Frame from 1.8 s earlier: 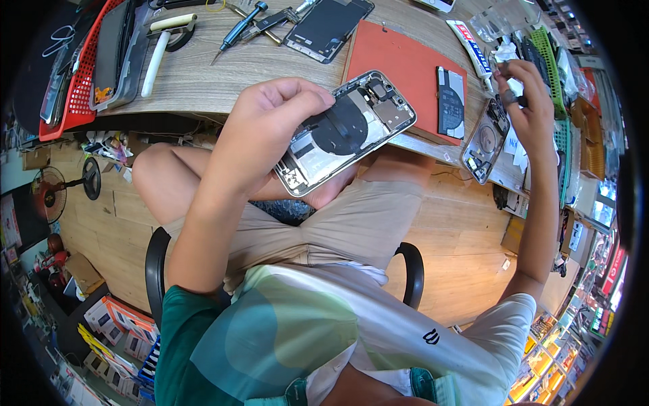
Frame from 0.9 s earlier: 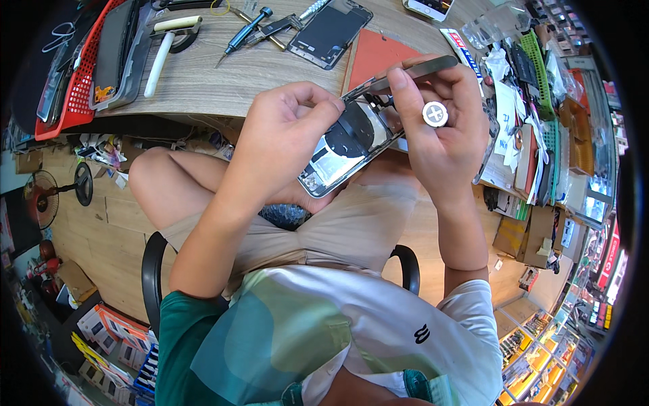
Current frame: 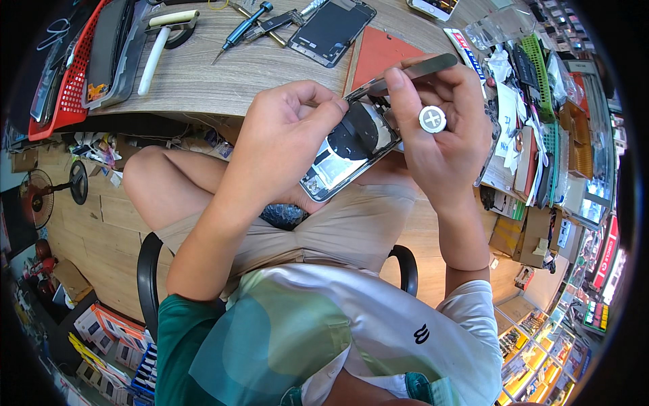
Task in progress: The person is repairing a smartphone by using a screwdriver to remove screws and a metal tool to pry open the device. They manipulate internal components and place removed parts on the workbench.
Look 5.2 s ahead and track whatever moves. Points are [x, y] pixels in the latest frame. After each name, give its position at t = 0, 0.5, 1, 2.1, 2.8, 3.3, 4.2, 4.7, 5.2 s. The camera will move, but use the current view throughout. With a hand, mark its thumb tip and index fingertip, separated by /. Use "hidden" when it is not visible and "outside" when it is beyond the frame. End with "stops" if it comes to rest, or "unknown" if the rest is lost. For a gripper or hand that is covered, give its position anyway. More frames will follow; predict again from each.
open smartphone housing: [348, 144] [349, 142] [353, 157] [351, 148] [349, 145] [352, 144] stops
metal tweezers: [406, 74] [409, 59] [451, 46] [460, 47] [455, 89] [503, 94] [479, 105] hidden hidden
gray precision screwdriver: [430, 116] [439, 95] [470, 61] [441, 68] [445, 101] [497, 103] [524, 96] [446, 48] [445, 47]
left hand: [342, 102]/[344, 112] [342, 103]/[344, 111] [341, 122]/[347, 127] [340, 118]/[342, 124] [335, 111]/[340, 117] [335, 111]/[341, 118] [323, 101]/[339, 117] [327, 114]/[331, 106] [331, 117]/[331, 105]
right hand: [386, 79]/[413, 65] [393, 66]/[416, 56] [440, 43]/[453, 42] [426, 58]/[435, 45] [426, 95]/[429, 73] [482, 94]/[484, 77] [543, 76]/[505, 61] [460, 33]/[451, 29] [455, 33]/[451, 27]

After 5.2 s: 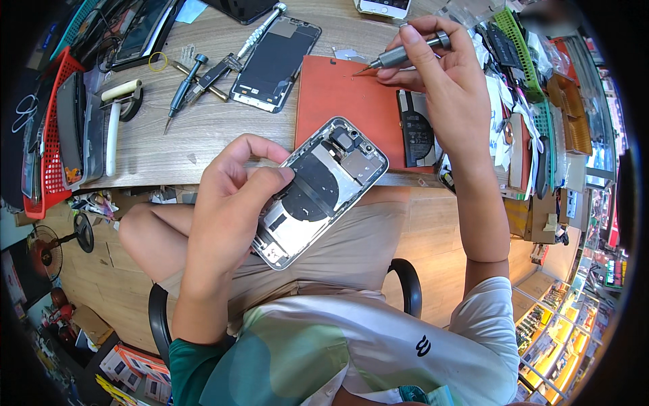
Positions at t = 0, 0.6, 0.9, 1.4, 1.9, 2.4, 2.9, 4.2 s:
gray precision screwdriver: [404, 54] [404, 55] [402, 55] [404, 58] [404, 61] [403, 62] [402, 63] [410, 235]
left hand: [285, 169]/[285, 155] [286, 167]/[285, 155] [285, 168]/[285, 155] [286, 168]/[285, 155] [286, 168]/[286, 155] [287, 167]/[284, 154] [287, 166]/[285, 154] [288, 155]/[302, 162]
right hand: [410, 35]/[407, 27] [411, 35]/[408, 26] [409, 35]/[405, 26] [408, 37]/[406, 27] [407, 40]/[405, 29] [408, 40]/[405, 30] [407, 40]/[404, 34] [383, 203]/[385, 190]

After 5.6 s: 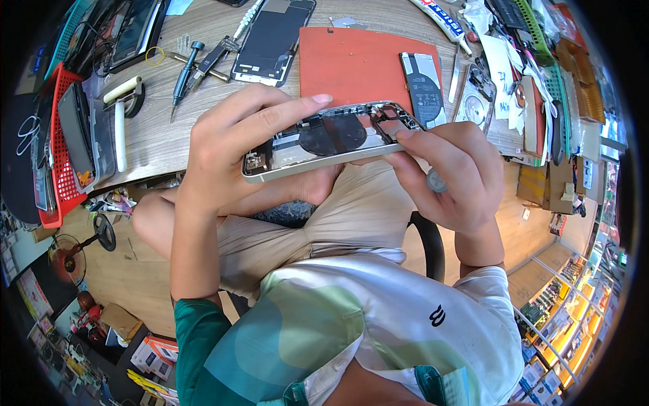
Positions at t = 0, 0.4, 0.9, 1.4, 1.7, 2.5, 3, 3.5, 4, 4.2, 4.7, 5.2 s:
metal tweezers: [453, 79] [453, 79] [453, 79] [453, 79] [450, 79] [464, 43] [416, 45] [410, 48] [405, 48] [406, 48] [411, 62] [398, 62]
gray precision screwdriver: [437, 180] [493, 140] [445, 33] [424, 25] stops
left hand: [292, 157]/[322, 100] [319, 167]/[325, 108] [311, 160]/[319, 113] [308, 168]/[318, 114] [303, 167]/[319, 111] [298, 161]/[315, 112] [294, 157]/[314, 111] [294, 156]/[313, 110] [295, 153]/[312, 110] [295, 153]/[313, 110] [298, 155]/[315, 111] [298, 151]/[321, 110]
right hand: [390, 152]/[405, 128] [439, 124]/[457, 94] [438, 44]/[435, 24] [476, 69]/[463, 54] [469, 75]/[464, 68] [464, 63]/[463, 36] [411, 68]/[403, 46] [407, 72]/[399, 49] [400, 70]/[393, 50] [403, 72]/[394, 52] [417, 97]/[410, 86] [411, 98]/[402, 89]

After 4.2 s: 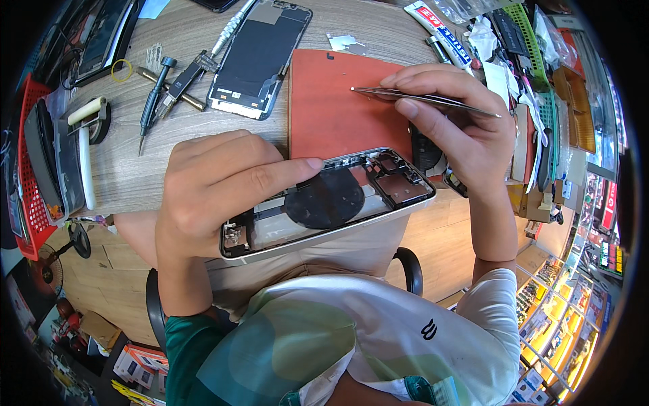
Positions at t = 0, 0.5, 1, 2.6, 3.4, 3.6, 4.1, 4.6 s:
metal tweezers: [428, 99] [432, 122] [415, 119] [420, 117] [420, 137] [420, 135] [412, 174] [396, 185]
right hand: [408, 111]/[403, 89] [423, 146]/[419, 136] [418, 150]/[411, 141] [431, 149]/[426, 142] [423, 164]/[412, 152] [421, 166]/[412, 145] [411, 185]/[401, 164] [410, 185]/[397, 168]

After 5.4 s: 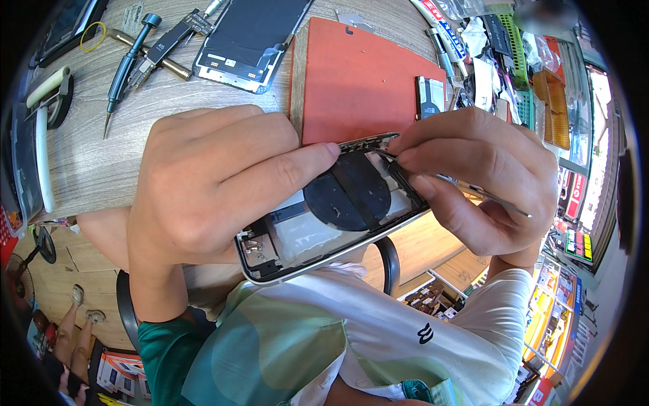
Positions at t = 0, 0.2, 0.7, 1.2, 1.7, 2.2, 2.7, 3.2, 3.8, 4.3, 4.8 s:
metal tweezers: [453, 181] [453, 179] [454, 182] [454, 177] [453, 184] [451, 181] [450, 182] [451, 180] [461, 132] [447, 104] [446, 103]
left hand: [289, 193]/[320, 143] [289, 192]/[320, 142] [290, 193]/[319, 144] [289, 191]/[319, 142] [289, 197]/[320, 142] [290, 208]/[321, 141] [291, 204]/[322, 143] [289, 198]/[322, 143] [281, 199]/[320, 145] [284, 204]/[325, 146] unknown
right hand: [427, 176]/[420, 157] [425, 173]/[421, 156] [426, 177]/[422, 158] [427, 172]/[421, 156] [419, 174]/[418, 154] [417, 171]/[415, 153] [419, 172]/[418, 155] [418, 172]/[419, 154] [444, 155]/[432, 132] [438, 116]/[418, 103] [437, 112]/[417, 101]

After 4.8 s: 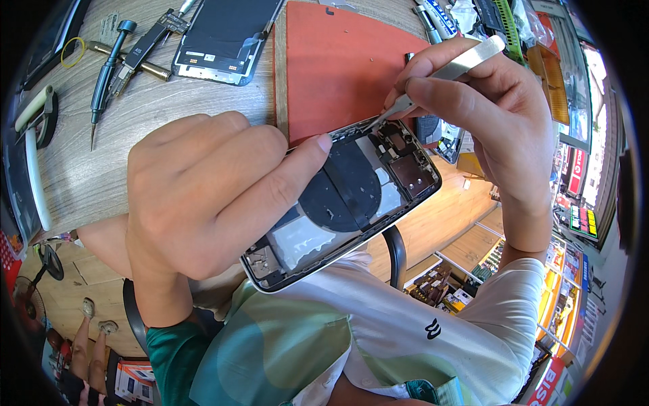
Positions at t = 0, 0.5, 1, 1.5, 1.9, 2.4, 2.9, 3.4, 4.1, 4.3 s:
open smartphone housing: [340, 198] [340, 199] [340, 199] [341, 198] [340, 197] [338, 191] [336, 189] stops
metal tweezers: [438, 79] [438, 80] [441, 79] [440, 80] [452, 69] [429, 40] [412, 22] stops
gray precision screwdriver: [430, 28] [430, 28] [430, 28] [430, 28] [430, 28] [430, 28] [430, 28] [499, 38] [451, 204] [445, 193]
right hand: [429, 89]/[407, 78] [426, 87]/[407, 77] [433, 84]/[413, 74] [424, 91]/[409, 80] [452, 72]/[427, 60] [448, 49]/[436, 27] [450, 53]/[460, 46] [448, 31]/[457, 25] [403, 207]/[442, 210] [403, 196]/[434, 203]

